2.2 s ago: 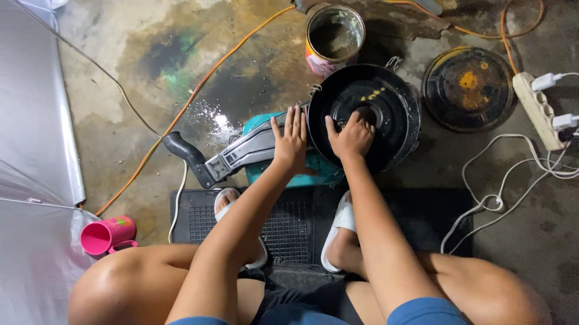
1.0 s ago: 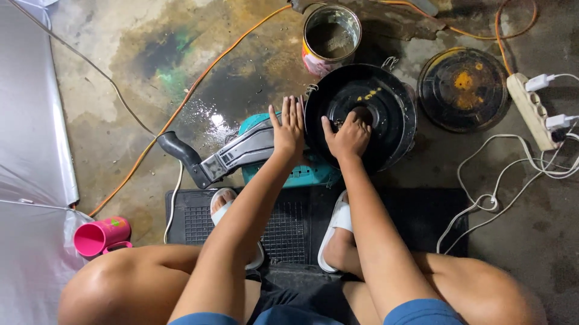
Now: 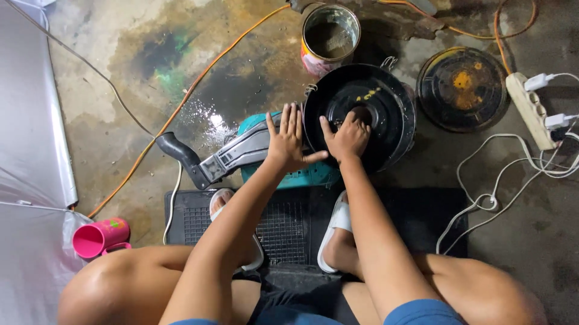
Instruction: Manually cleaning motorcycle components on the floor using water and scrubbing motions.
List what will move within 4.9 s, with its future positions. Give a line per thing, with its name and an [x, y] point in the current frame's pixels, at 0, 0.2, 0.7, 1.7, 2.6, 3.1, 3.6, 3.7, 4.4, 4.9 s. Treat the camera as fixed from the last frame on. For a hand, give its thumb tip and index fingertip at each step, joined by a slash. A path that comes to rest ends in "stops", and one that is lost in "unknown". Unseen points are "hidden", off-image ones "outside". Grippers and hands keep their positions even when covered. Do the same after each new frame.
left hand: [327, 156]/[298, 114] [327, 147]/[297, 106] [327, 142]/[298, 104] [329, 136]/[298, 100] [326, 127]/[294, 95] [326, 129]/[295, 95] [325, 128]/[295, 97] [326, 138]/[295, 103] stops

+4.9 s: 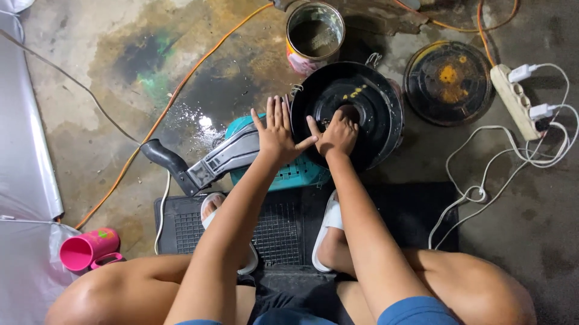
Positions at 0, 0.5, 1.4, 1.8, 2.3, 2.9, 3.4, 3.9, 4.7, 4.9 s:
small brown sandpaper piece: [282, 101] [281, 100] [282, 104] [280, 104] [280, 102] [280, 96] [282, 101] [281, 115] [282, 106] [280, 117]
left hand: [317, 140]/[284, 104] [316, 136]/[282, 102] [316, 142]/[284, 107] [316, 144]/[283, 108] [316, 139]/[282, 105] [318, 134]/[282, 99] [318, 141]/[284, 105] [319, 159]/[286, 118] [318, 154]/[284, 109] [315, 166]/[285, 122]

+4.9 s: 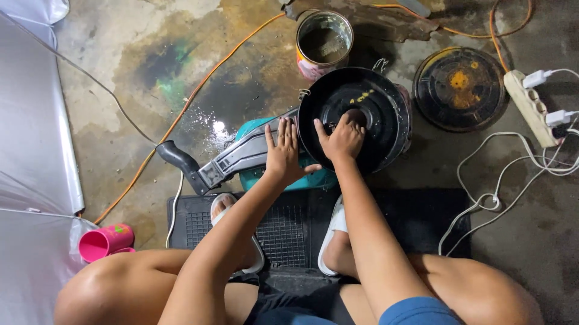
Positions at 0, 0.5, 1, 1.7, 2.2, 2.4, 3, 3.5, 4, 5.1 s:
small brown sandpaper piece: [289, 122] [291, 130] [287, 131] [286, 131] [286, 131] [284, 131] [285, 132] [284, 131] [285, 131] [286, 108]
left hand: [321, 171]/[293, 126] [293, 153]/[294, 137] [313, 164]/[295, 134] [296, 155]/[296, 131] [299, 150]/[296, 133] [297, 149]/[294, 131] [297, 159]/[295, 134] [306, 153]/[295, 133] [320, 160]/[295, 132] [328, 152]/[296, 111]

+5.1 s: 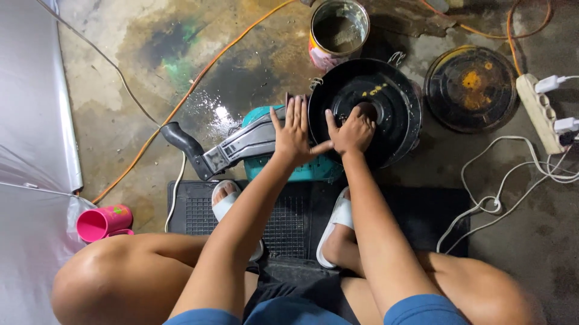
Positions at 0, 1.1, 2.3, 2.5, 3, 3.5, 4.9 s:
left hand: [335, 147]/[304, 102] [331, 133]/[308, 92] [330, 134]/[305, 96] [328, 148]/[300, 106] stops

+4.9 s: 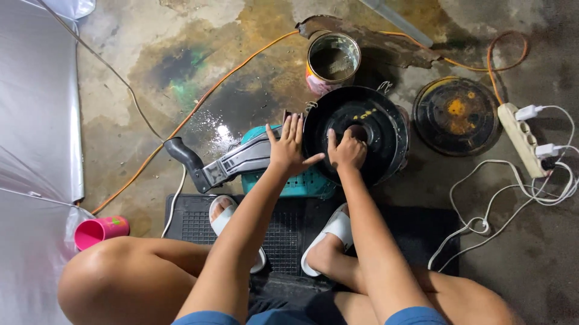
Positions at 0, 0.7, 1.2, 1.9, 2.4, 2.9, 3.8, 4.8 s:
small brown sandpaper piece: [291, 116] [291, 133] [291, 131] [292, 118] [292, 118] [293, 110] [294, 115] [285, 112]
left hand: [324, 160]/[300, 120] [321, 182]/[300, 139] [324, 181]/[300, 137] [325, 148]/[300, 120] [324, 153]/[301, 119] [324, 146]/[301, 112] [325, 150]/[302, 117] [321, 144]/[296, 114]

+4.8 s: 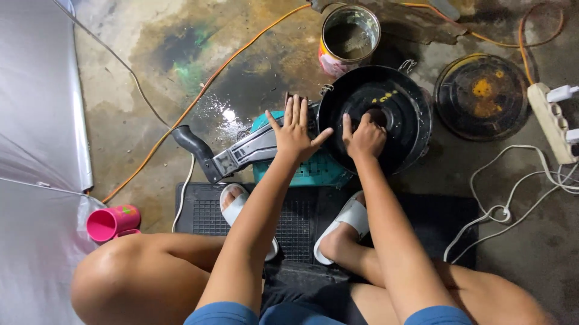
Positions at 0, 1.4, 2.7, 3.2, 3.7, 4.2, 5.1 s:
small brown sandpaper piece: [293, 98] [303, 113] [305, 104] [303, 108] [303, 108] [304, 106] [307, 95]
left hand: [331, 133]/[304, 100] [341, 155]/[312, 117] [341, 147]/[313, 107] [339, 157]/[312, 113] [338, 157]/[313, 114] [338, 155]/[313, 111] [344, 139]/[314, 98]

